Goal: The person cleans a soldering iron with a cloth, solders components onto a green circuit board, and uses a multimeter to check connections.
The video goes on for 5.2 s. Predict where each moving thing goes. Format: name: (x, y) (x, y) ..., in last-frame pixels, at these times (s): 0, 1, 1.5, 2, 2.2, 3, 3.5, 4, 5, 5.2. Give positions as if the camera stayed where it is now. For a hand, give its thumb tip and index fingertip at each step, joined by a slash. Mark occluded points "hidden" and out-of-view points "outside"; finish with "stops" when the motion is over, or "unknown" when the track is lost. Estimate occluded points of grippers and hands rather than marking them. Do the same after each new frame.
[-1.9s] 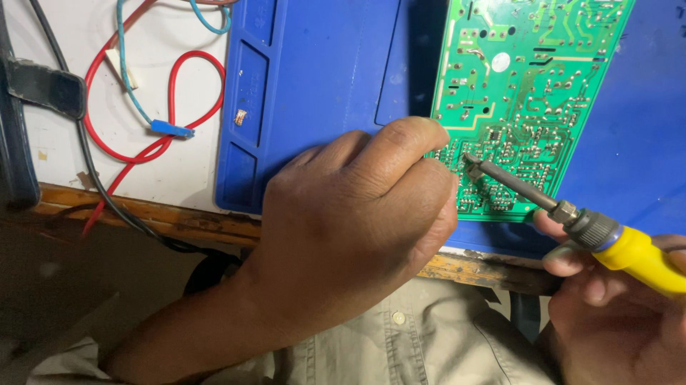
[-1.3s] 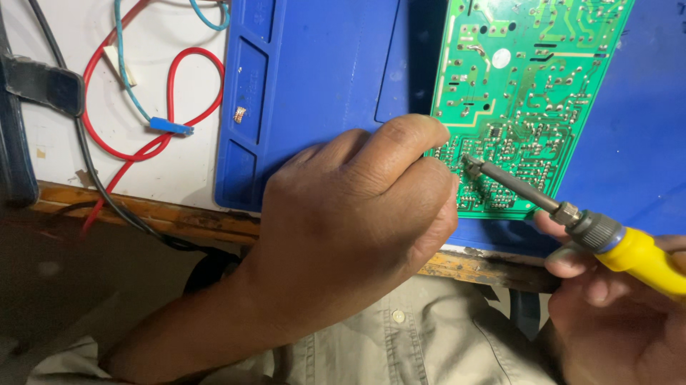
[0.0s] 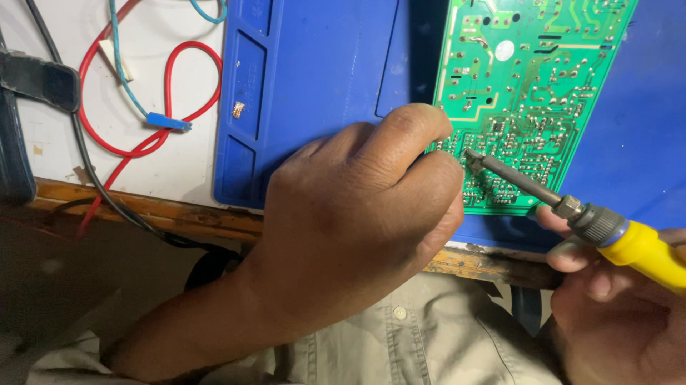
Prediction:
yellow and blue soldering iron: (635, 246) (631, 249) (630, 249) (640, 253) (654, 250) (637, 249) (635, 248) stops
left hand: (433, 181)/(414, 197) (433, 182)/(412, 201) (438, 180)/(421, 206) (427, 178)/(410, 203) (444, 182)/(418, 192) (421, 178)/(414, 193) (423, 177)/(417, 191) (427, 178)/(420, 190) (419, 177)/(419, 199) (426, 176)/(424, 201)
right hand: outside/(662, 251) outside/(656, 260) outside/(646, 259) (676, 286)/(634, 275) (685, 306)/(616, 296) (674, 284)/(607, 292) (676, 295)/(600, 292) (678, 295)/(603, 288) (684, 300)/(607, 292) (680, 307)/(597, 295)

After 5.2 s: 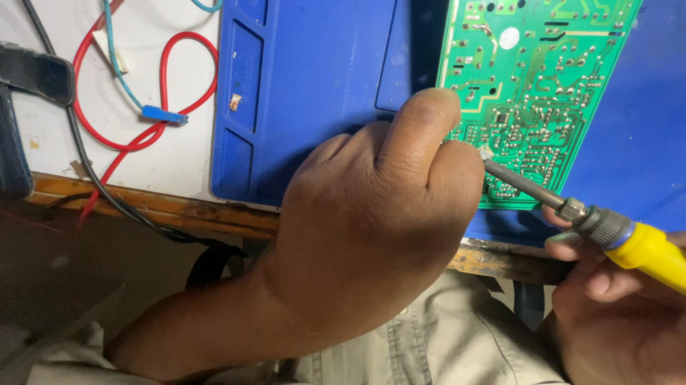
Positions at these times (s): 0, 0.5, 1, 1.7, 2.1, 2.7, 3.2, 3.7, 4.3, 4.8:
yellow and blue soldering iron: (639, 246) (638, 245) (636, 246) (650, 249) outside outside outside outside outside outside
green circuit board: (528, 75) (530, 74) (528, 72) (533, 69) (536, 70) (542, 99) stops
crumpled white cloth: hidden hidden hidden hidden hidden outside outside outside outside (371, 136)
left hand: (429, 169)/(426, 194) (441, 158)/(443, 197) (416, 175)/(394, 202) (438, 188)/(404, 204) (434, 183)/(407, 195) (393, 164)/(386, 146) outside outside outside (331, 154)/(348, 145)
right hand: outside/(602, 290) (659, 289)/(604, 288) (666, 276)/(615, 289) (681, 280)/(613, 294) outside outside outside outside outside outside

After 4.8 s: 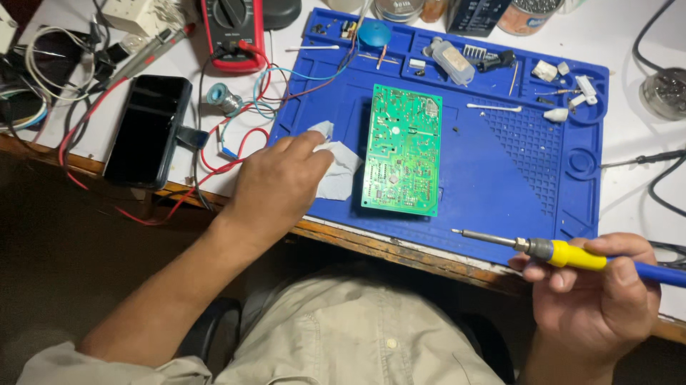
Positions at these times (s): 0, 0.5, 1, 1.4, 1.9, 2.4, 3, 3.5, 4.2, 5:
yellow and blue soldering iron: (576, 256) (567, 268) (538, 281) (599, 273) outside outside outside hidden hidden hidden
green circuit board: (403, 149) (403, 149) (403, 149) (403, 149) (403, 149) (403, 149) (403, 149) (403, 149) (403, 149) (433, 163)
crumpled white cloth: (334, 166) (403, 233) (415, 262) (371, 229) (324, 124) (335, 139) (340, 152) (364, 160) (630, 109) (630, 109)
left hand: (313, 167)/(321, 161) (387, 231)/(394, 220) (405, 258)/(415, 269) (359, 220)/(356, 219) (334, 160)/(328, 127) (337, 165)/(331, 133) (335, 160)/(330, 133) (327, 132)/(329, 122) (368, 163)/(361, 129) (387, 192)/(381, 146)
right hand: (617, 264)/(591, 250) (613, 267)/(582, 255) (583, 301)/(560, 279) (658, 287)/(628, 269) outside outside outside (618, 36)/outside (573, 164)/(618, 110) (448, 233)/(469, 157)

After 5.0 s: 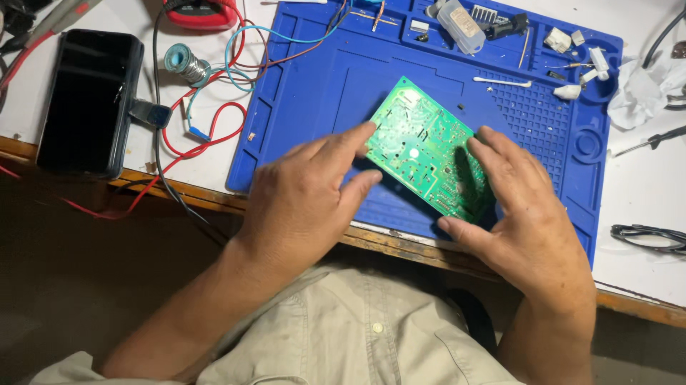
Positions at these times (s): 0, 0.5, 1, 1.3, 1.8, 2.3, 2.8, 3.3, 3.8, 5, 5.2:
green circuit board: (431, 150) (432, 144) (432, 141) (443, 146) (429, 166) (432, 174) (432, 176) (435, 176) (436, 176) (432, 137) (429, 133)
left hand: (379, 183)/(374, 130) (377, 172)/(371, 119) (372, 162)/(367, 115) (376, 145)/(364, 103) (373, 130)/(358, 124) (379, 147)/(361, 125) (378, 149)/(360, 127) (379, 148)/(361, 125) (381, 147)/(362, 126) (376, 176)/(367, 145) (370, 180)/(363, 136)
right hand: (442, 226)/(470, 143) (454, 205)/(493, 130) (464, 194)/(506, 128) (514, 175)/(527, 139) (509, 171)/(500, 168) (512, 181)/(507, 181) (513, 187)/(509, 184) (514, 188)/(509, 186) (514, 188)/(509, 188) (492, 204)/(489, 152) (503, 215)/(517, 162)

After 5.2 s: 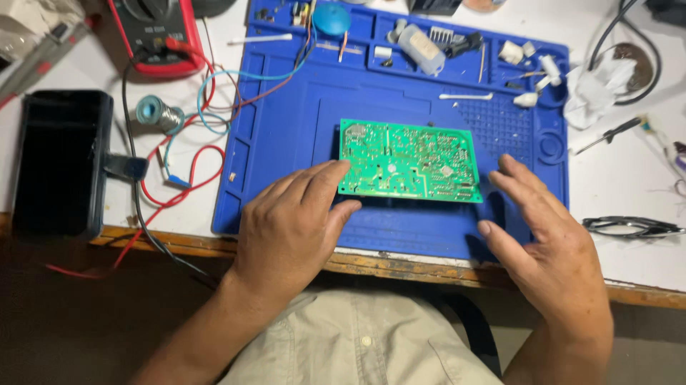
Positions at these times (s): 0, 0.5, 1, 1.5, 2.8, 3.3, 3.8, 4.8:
green circuit board: (408, 160) (422, 168) (401, 158) (404, 159) (428, 168) stops
test bulb in black holder with wires: hidden hidden hidden hidden outside outside outside (443, 113)
left hand: (357, 207)/(346, 167) (326, 221)/(317, 190) (343, 214)/(330, 179) (338, 219)/(331, 177) unknown
right hand: (486, 227)/(493, 176) (562, 273)/(572, 240) (476, 207)/(490, 183) (472, 203)/(487, 178) outside outside outside outside/(663, 272)

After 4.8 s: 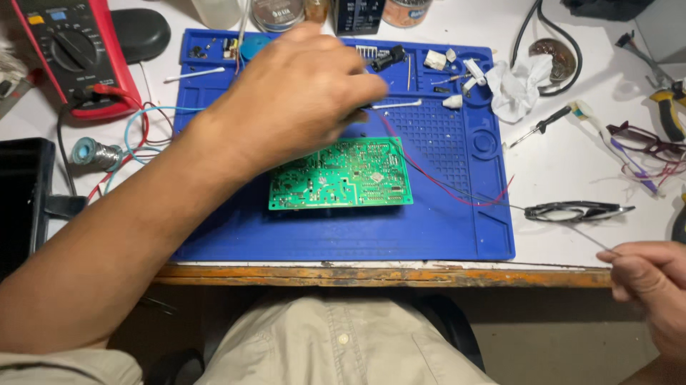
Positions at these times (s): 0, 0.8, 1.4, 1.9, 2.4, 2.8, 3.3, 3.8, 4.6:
yellow and blue soldering iron: hidden hidden hidden hidden outside hidden hidden hidden (461, 149)
green circuit board: (340, 174) (340, 174) (340, 174) (340, 174) (340, 174) (340, 174) (340, 174) (340, 174) (348, 162)
test bulb in black holder with wires: (358, 113) (434, 94) stops
left hand: (363, 119)/(362, 101) (495, 210)/(519, 177) (433, 141)/(448, 139) (398, 109)/(407, 117) (390, 138)/(388, 141) (335, 121)/(345, 120) (330, 164)/(324, 162) (304, 167)/(333, 164) (304, 195)/(297, 183)
right hand: (627, 252)/(607, 245) (514, 189)/(506, 167) (469, 157)/(471, 152) (468, 158)/(478, 139) (394, 167)/(405, 173) outside unknown

